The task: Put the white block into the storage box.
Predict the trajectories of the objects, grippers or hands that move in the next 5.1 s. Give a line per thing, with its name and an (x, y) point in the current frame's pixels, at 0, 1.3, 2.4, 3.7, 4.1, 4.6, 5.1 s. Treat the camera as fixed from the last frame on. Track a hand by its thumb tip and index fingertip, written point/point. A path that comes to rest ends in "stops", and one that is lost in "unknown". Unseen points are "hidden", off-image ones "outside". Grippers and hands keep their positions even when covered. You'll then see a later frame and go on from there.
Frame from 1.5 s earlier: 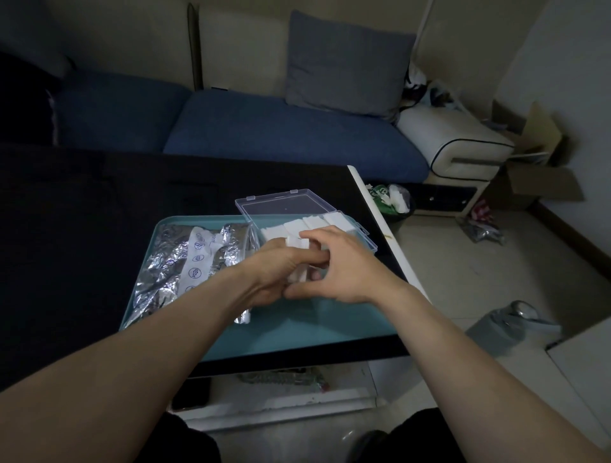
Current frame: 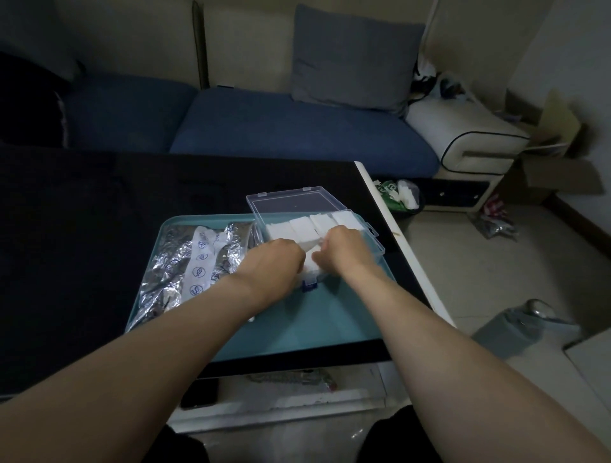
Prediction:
silver foil bag: (194, 267) (201, 282) (201, 286) (177, 272) (166, 271) (174, 272) (174, 272)
stack of white pads: (311, 263) (299, 267) (299, 267) (299, 267) (299, 267) (299, 267) hidden
stack of white pads: hidden hidden (241, 271) (264, 265) (284, 251) (294, 202) (301, 235)
left hand: (293, 269)/(294, 269) (227, 250)/(225, 244) (207, 242)/(218, 232) (272, 298)/(256, 246) (252, 290)/(247, 240) (310, 199)/(301, 199) (310, 226)/(321, 225)
right hand: (321, 251)/(327, 252) (240, 299)/(247, 265) (250, 272)/(254, 267) (258, 265)/(265, 266) (299, 246)/(301, 241) (305, 209)/(298, 205) (313, 243)/(317, 209)

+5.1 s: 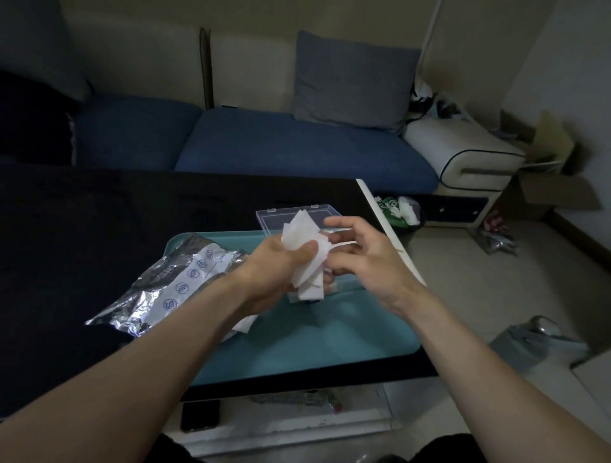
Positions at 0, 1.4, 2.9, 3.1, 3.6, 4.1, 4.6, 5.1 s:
stack of white pads: (307, 253) (310, 254) (321, 280) (317, 270) (319, 268) (314, 255) (317, 259) (318, 259)
left hand: (316, 244)/(327, 244) (290, 214)/(333, 238) (326, 249)/(332, 266) (307, 240)/(317, 253) (304, 247)/(311, 257) (295, 229)/(320, 231) (298, 235)/(314, 239) (297, 241)/(310, 242)
right hand: (320, 261)/(323, 227) (325, 231)/(330, 233) (316, 281)/(331, 254) (317, 266)/(325, 246) (336, 248)/(340, 239) (316, 255)/(332, 248) (325, 246)/(334, 241) (329, 246)/(338, 239)

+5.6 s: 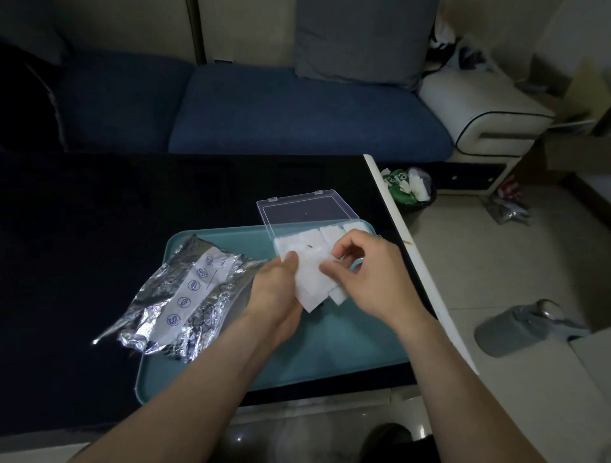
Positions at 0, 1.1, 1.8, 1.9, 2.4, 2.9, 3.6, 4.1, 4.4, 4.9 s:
stack of white pads: (314, 278) (320, 271) (320, 273) (321, 274) (329, 303) (332, 290) (343, 281) (334, 280) (310, 271) (310, 264)
left hand: (291, 255)/(308, 257) (301, 243)/(318, 243) (292, 252)/(301, 253) (294, 253)/(303, 255) (291, 249)/(304, 250) (268, 240)/(283, 233) (304, 258)/(319, 265) (336, 277)/(350, 279) (309, 267)/(320, 273) (321, 254)/(333, 265)
right hand: (321, 263)/(335, 259) (317, 258)/(339, 242) (327, 261)/(332, 257) (330, 267)/(335, 260) (337, 307)/(330, 290) (330, 284)/(329, 273) (347, 278)/(351, 256) (346, 283)/(337, 252) (369, 252)/(376, 238) (322, 243)/(321, 266)

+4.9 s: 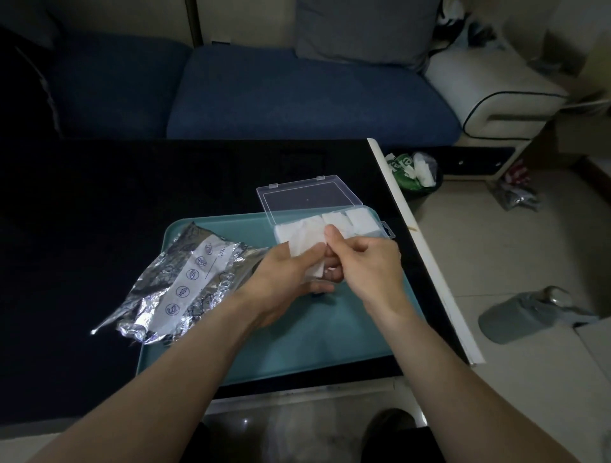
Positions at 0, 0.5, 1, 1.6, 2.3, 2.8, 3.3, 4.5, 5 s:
stack of white pads: (311, 252) (320, 257) (322, 288) (306, 254) (316, 278) (310, 285) (304, 283) (310, 277) (320, 284)
left hand: (323, 242)/(336, 252) (328, 255)/(339, 263) (338, 248)/(355, 295) (317, 235)/(337, 239) (325, 253)/(344, 270) (338, 268)/(345, 261) (340, 258)/(338, 257) (335, 295)/(339, 281) (329, 320)/(331, 309)
right hand: (324, 230)/(323, 254) (357, 231)/(356, 230) (330, 272)/(334, 255) (328, 258)/(333, 237) (339, 261)/(334, 252) (295, 323)/(301, 219) (287, 316)/(295, 229) (293, 320)/(292, 250) (319, 318)/(306, 273)

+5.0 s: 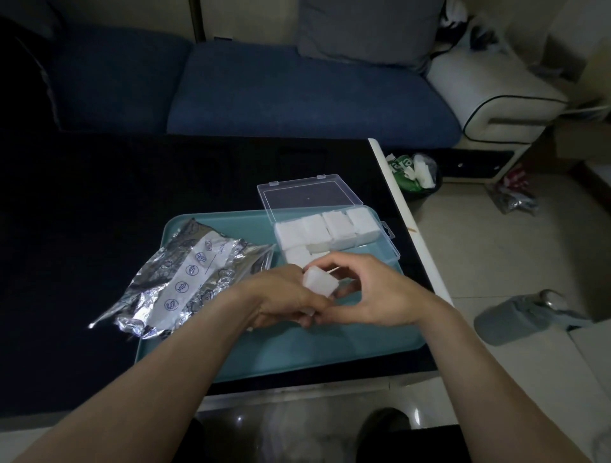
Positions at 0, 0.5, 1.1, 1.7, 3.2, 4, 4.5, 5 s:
silver foil bag: (182, 280) (182, 280) (182, 280) (172, 281) (168, 283) (171, 284) (166, 283) (173, 292)
stack of white pads: (320, 283) (374, 230) (321, 264) (320, 265) (313, 267) (324, 263) (326, 264) (327, 268)
loose bunch of white pads: hidden hidden hidden (242, 310) (242, 310) (242, 310) (242, 310) (234, 290)
left hand: (328, 319)/(331, 307) (321, 273)/(321, 278) (302, 265)/(299, 263) (268, 235)/(271, 240) (238, 256)/(234, 256) (236, 255)/(233, 254) (228, 249)/(223, 246) (207, 247)/(205, 249)
right hand: (318, 316)/(306, 271) (381, 227)/(374, 213) (329, 251)/(345, 236) (318, 270)/(318, 263) (296, 246)/(303, 239) (330, 259)/(335, 265) (332, 253)/(338, 250) (238, 309)/(233, 268)

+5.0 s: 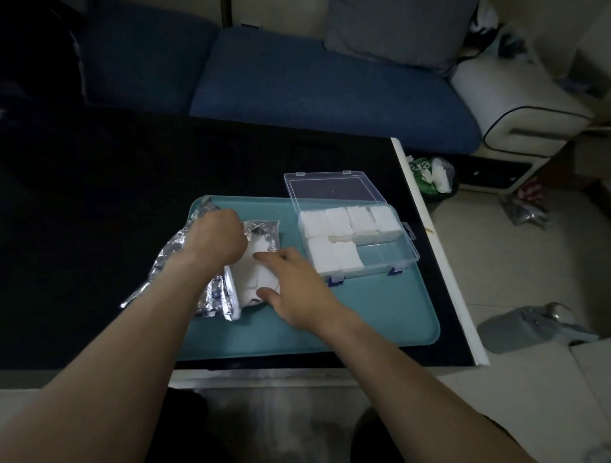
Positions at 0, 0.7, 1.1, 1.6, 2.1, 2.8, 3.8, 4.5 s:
loose bunch of white pads: (256, 272) (261, 273) (329, 239) (343, 247) (346, 232) (347, 243) (359, 228) (351, 231)
left hand: (233, 228)/(230, 230) (240, 229)/(239, 239) (310, 195)/(292, 194) (337, 232)/(340, 241) (329, 243)/(335, 230) (332, 234)/(338, 237) (335, 260)/(344, 264) (338, 247)/(343, 239)
right hand: (260, 290)/(257, 251) (262, 272)/(263, 258) (333, 251)/(336, 241) (360, 241)/(365, 225) (388, 232)/(385, 205) (374, 244)/(366, 222) (393, 221)/(399, 201) (366, 235)/(366, 220)

